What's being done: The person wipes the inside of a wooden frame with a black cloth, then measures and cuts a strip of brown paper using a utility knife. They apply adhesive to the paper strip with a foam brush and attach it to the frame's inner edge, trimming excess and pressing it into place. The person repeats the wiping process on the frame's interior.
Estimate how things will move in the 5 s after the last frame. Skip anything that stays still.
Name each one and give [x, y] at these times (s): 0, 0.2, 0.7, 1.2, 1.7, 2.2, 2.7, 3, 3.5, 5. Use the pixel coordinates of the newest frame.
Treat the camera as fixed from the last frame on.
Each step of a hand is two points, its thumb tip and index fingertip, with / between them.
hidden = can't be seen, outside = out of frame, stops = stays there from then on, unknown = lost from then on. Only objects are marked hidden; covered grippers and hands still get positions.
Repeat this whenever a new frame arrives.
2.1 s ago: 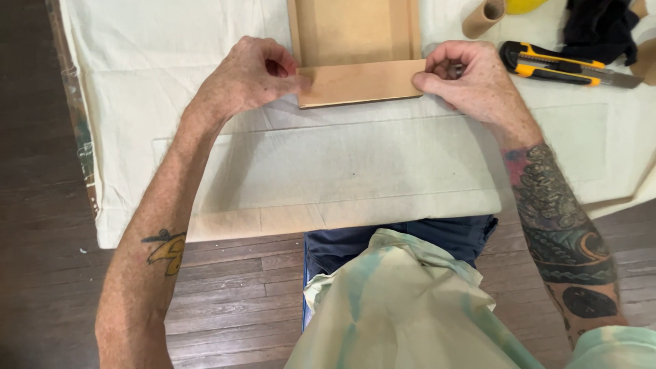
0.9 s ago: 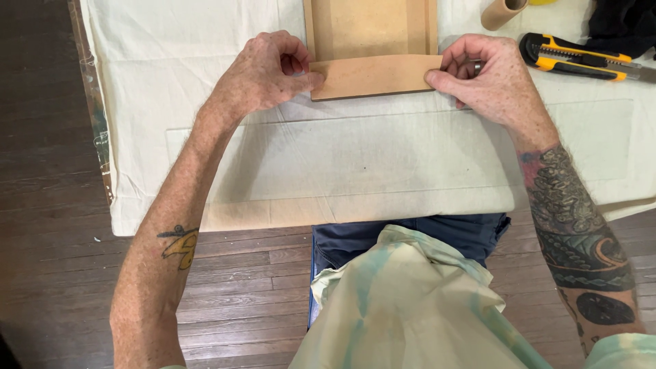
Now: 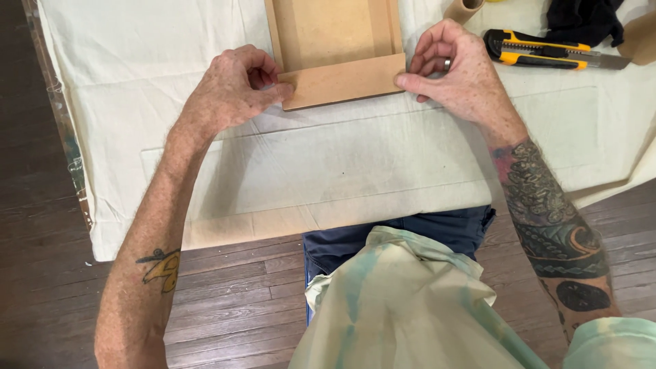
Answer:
left hand: [285, 90]/[277, 85] [285, 91]/[277, 86] [284, 90]/[276, 85] [284, 95]/[276, 89] [287, 98]/[277, 87] [281, 106]/[267, 95] [281, 107]/[277, 108] [284, 115]/[275, 109] [279, 134]/[285, 111] [320, 144]/[284, 91]
right hand: [395, 80]/[418, 57] [396, 79]/[417, 58] [403, 77]/[419, 55] [402, 83]/[421, 61] [403, 82]/[422, 60] [414, 73]/[430, 62] [399, 86]/[420, 62] [402, 85]/[413, 73] [365, 140]/[349, 114] [391, 146]/[406, 78]

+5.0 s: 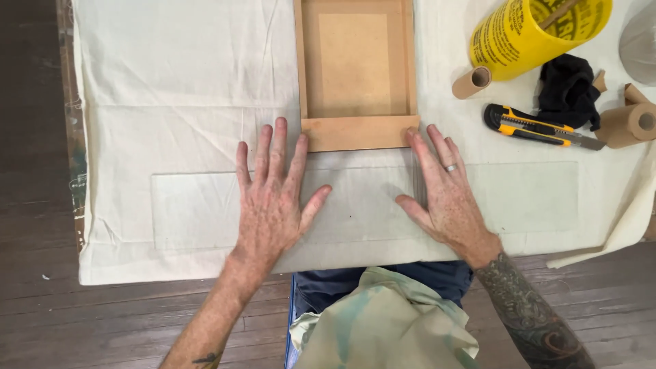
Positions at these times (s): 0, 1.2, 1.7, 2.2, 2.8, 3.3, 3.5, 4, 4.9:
left hand: [332, 186]/[304, 134] [313, 60]/[286, 22] [317, 74]/[288, 29] [300, 183]/[298, 146] [308, 164]/[307, 138] [331, 74]/[300, 37] [298, 83]/[260, 35] [318, 66]/[281, 27] [295, 57]/[256, 20]
right hand: [396, 194]/[417, 136] [421, 52]/[431, 17] [421, 63]/[430, 28] [314, 189]/[307, 147] [428, 159]/[447, 111] [409, 58]/[412, 29] [415, 57]/[420, 26] [422, 57]/[424, 25] [424, 51]/[427, 20]

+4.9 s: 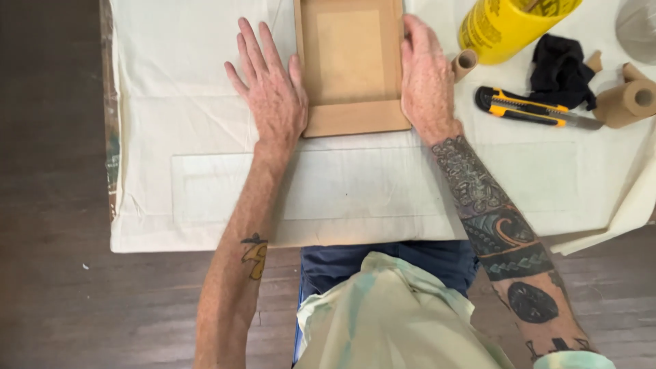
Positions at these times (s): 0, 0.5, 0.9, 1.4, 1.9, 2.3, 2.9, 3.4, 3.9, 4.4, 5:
brown paper strip: [356, 118] [350, 117] [358, 116] [371, 107] stops
shallow wooden frame: [351, 58] [351, 58] [351, 58] [351, 58] [354, 63] [362, 58] [358, 57] [352, 54] [349, 56] [346, 54] [353, 34]
yellow and black utility knife: [530, 109] [530, 109] [530, 109] [523, 105] [583, 135] [368, 166] [338, 153] [337, 156] [339, 162] [352, 184] [432, 167]
left hand: [295, 53]/[260, 21] [294, 74]/[264, 40] [295, 83]/[271, 47] [270, 88]/[264, 64] [311, 142]/[304, 138] [331, 132]/[319, 103] [331, 129]/[320, 103] [330, 126]/[316, 108] [326, 127]/[315, 108] [318, 136]/[309, 102] [419, 90]/[422, 76]
right hand: [408, 40]/[408, 12] [366, 111]/[359, 80] [393, 161]/[388, 123] [541, 132]/[537, 104] [555, 137]/[580, 123] [354, 156]/[367, 142] [328, 150]/[335, 136] [329, 154]/[331, 139] [333, 162]/[336, 147] [344, 190]/[350, 171] [414, 163]/[411, 144]

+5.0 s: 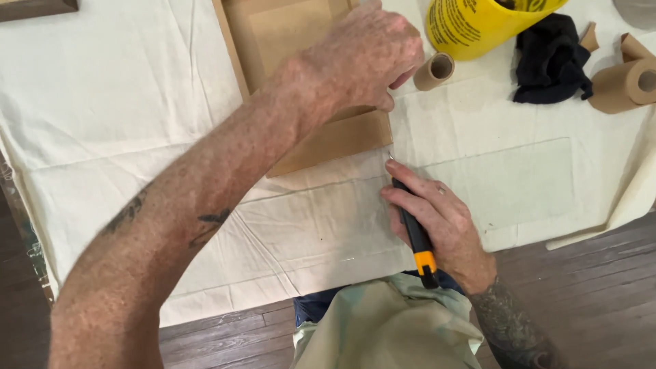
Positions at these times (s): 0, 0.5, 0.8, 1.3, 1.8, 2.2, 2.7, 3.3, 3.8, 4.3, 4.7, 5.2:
brown paper strip: [333, 141] [333, 141] [333, 141] [333, 141] [333, 141] [333, 141] [333, 141] [313, 146] [296, 153] [287, 155] [312, 151] [318, 157]
shallow wooden frame: [292, 49] [287, 44] [280, 46] [283, 46] [278, 47] [301, 88] stops
yellow and black utility knife: [412, 223] [410, 200] [414, 200] [410, 196] [416, 218] [586, 277] [507, 129] [514, 130] stops
left hand: [385, 101]/[386, 87] [374, 106]/[376, 71] [355, 107]/[354, 75] [313, 108]/[311, 89] [334, 111]/[330, 89] [356, 102]/[354, 83] [276, 166]/[261, 159] [266, 182]/[256, 183] [265, 177]/[256, 188] [273, 180]/[259, 178] [277, 183]/[269, 176] [280, 183]/[271, 182]
right hand: [390, 206]/[384, 190] [390, 185]/[381, 167] [390, 185]/[387, 167] [390, 178]/[387, 166] [394, 206]/[393, 189] [567, 237]/[567, 223] [493, 155]/[504, 113] [368, 152]/[364, 146] [315, 168]/[311, 163] [299, 176]/[296, 167] [345, 169]/[346, 154] [373, 160]/[367, 150]

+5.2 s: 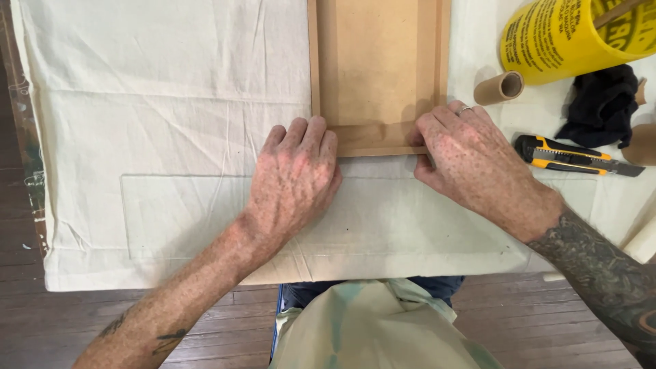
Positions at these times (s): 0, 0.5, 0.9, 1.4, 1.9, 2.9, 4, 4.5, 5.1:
brown paper strip: [375, 140] [372, 138] [342, 146] [425, 131] [372, 137] [375, 138] [335, 150] [331, 150] [323, 145]
left hand: [326, 159]/[320, 156] [325, 156]/[319, 155] [316, 151]/[315, 141] [317, 156]/[314, 139] [317, 159]/[314, 152] [326, 153]/[313, 151] [333, 157]/[313, 138] [319, 160]/[311, 135] [310, 157]/[306, 127]
right hand: [426, 156]/[424, 145] [398, 164]/[397, 144] [351, 161]/[354, 143] [332, 157]/[335, 144] [394, 161]/[398, 146] [423, 157]/[439, 140] [341, 174]/[354, 162] [333, 165]/[337, 153] [333, 161]/[318, 144]

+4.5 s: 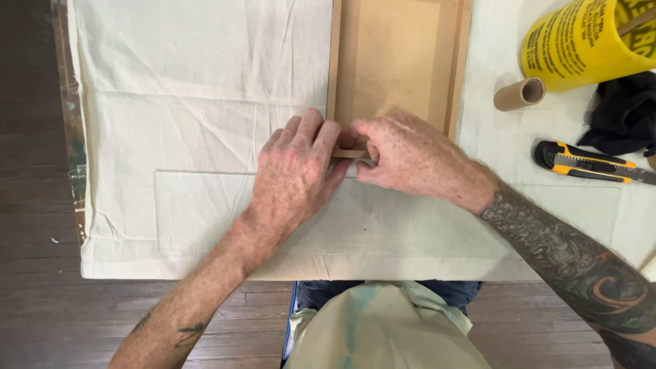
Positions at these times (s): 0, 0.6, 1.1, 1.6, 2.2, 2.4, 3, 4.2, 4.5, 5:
brown paper strip: [351, 153] [343, 148] [361, 151] [386, 147] [366, 144] stops
black cloth: [623, 116] [623, 116] [623, 116] [623, 116] outside [518, 145] [358, 137] [354, 144] [347, 146] [352, 139]
left hand: [340, 162]/[334, 137] [332, 158]/[330, 130] [337, 162]/[330, 151] [338, 158]/[336, 149] [360, 197]/[352, 167] [373, 214]/[356, 174] [392, 207]/[356, 156] [347, 172]/[355, 61] stops
right hand: [354, 166]/[358, 155] [354, 163]/[340, 147] [372, 167]/[365, 149] [434, 172]/[450, 163] outside [536, 147]/[522, 131] [360, 133]/[344, 136] [338, 134]/[340, 129] [337, 130]/[341, 136] [343, 138]/[338, 134]

